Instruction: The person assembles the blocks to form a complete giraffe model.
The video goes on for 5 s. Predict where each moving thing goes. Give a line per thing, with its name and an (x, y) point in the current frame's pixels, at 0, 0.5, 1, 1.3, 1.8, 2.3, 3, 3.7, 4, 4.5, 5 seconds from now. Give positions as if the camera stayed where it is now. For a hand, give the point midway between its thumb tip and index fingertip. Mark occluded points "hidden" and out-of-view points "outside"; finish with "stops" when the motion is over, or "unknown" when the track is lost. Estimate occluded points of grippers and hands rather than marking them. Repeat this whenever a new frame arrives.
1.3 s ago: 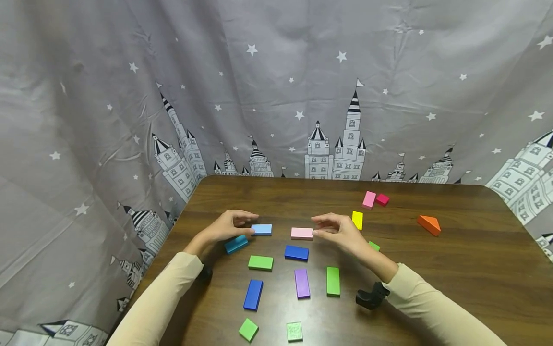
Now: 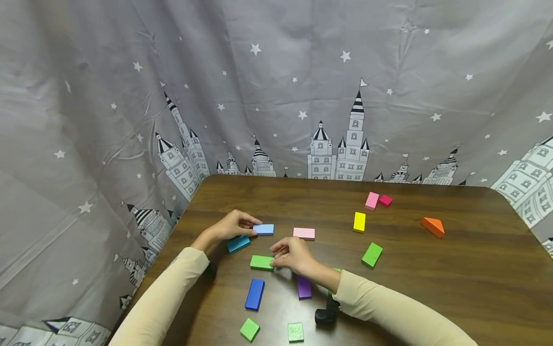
light blue rectangular block: (264, 230) (264, 231) (265, 234) (267, 237) (269, 242) (271, 247) stops
left hand: (248, 227) (248, 229) (249, 232) (251, 235) (254, 241) (255, 245) stops
right hand: (261, 257) (261, 263) (264, 259) (265, 259) (267, 260) (268, 262) (268, 262) (268, 262) (268, 262) (268, 261) (285, 241)

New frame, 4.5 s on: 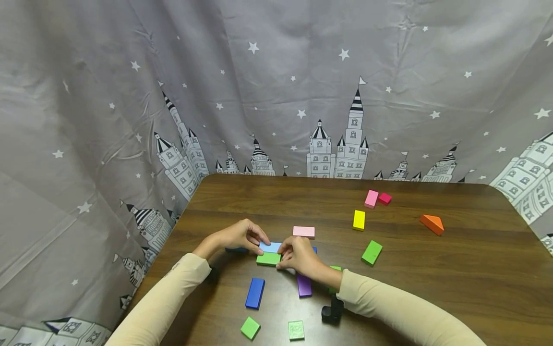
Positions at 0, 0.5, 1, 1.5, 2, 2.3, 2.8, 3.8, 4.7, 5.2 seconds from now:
dark blue rectangular block: (314, 250) (314, 250) (304, 252) (303, 251) (299, 250) (294, 249) stops
right hand: (268, 260) (285, 240) (296, 249) (297, 252) (292, 250) (287, 250) (285, 250) (288, 246) (293, 282) (291, 283)

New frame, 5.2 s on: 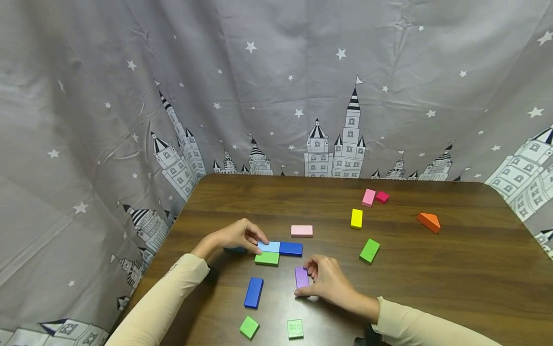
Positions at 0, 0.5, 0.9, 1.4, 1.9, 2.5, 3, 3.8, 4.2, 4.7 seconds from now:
purple rectangular block: (302, 281) (301, 276) (299, 271) (296, 266) (291, 263) stops
right hand: (289, 282) (291, 279) (291, 272) (289, 267) (287, 264) (286, 261) (286, 261) (263, 275) (253, 287) (249, 294)

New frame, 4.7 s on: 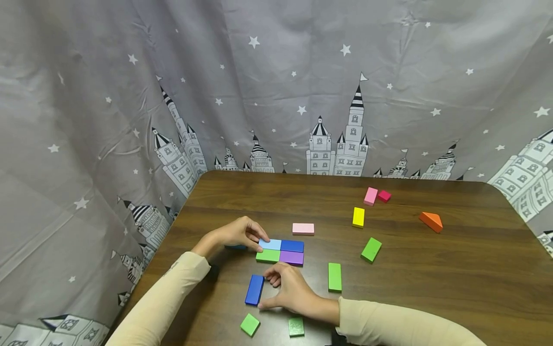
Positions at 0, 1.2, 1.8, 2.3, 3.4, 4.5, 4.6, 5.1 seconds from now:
dark blue rectangular block: (254, 290) (254, 290) (259, 281) (258, 277) stops
right hand: (250, 291) (248, 291) (252, 283) (250, 278) (251, 279) (301, 259) (309, 259) (325, 271)

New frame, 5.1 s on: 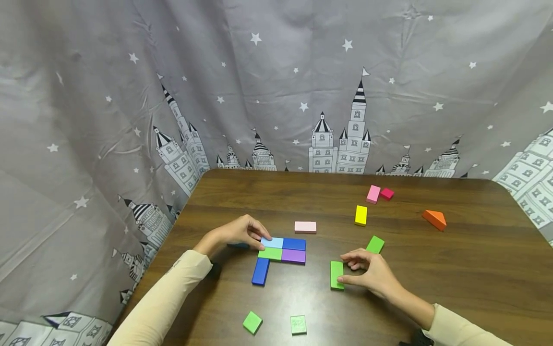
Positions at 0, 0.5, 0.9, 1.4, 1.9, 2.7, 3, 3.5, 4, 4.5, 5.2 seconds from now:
green rectangular block: (337, 275) (337, 275) (338, 274) (335, 274) (317, 277) (304, 278) (302, 275) (301, 275) stops
right hand: (329, 268) (330, 272) (331, 275) (328, 275) (311, 278) (298, 279) (296, 277) (295, 276) (293, 275) (292, 275) (265, 295)

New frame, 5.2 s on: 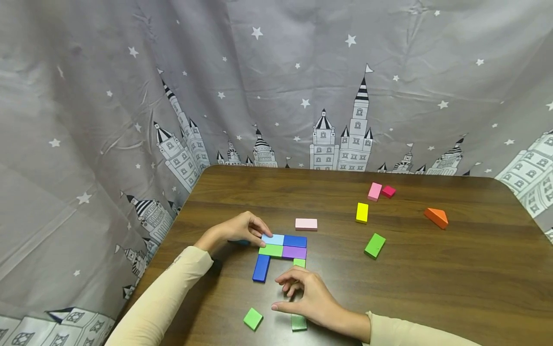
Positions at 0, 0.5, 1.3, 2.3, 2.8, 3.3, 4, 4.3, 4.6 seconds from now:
small green square block: (252, 319) (252, 319) (252, 319) (253, 316) (256, 304) (256, 295) (257, 287) stops
right hand: (264, 294) (247, 312) (244, 317) (246, 317) (249, 306) (249, 297) (249, 290) stops

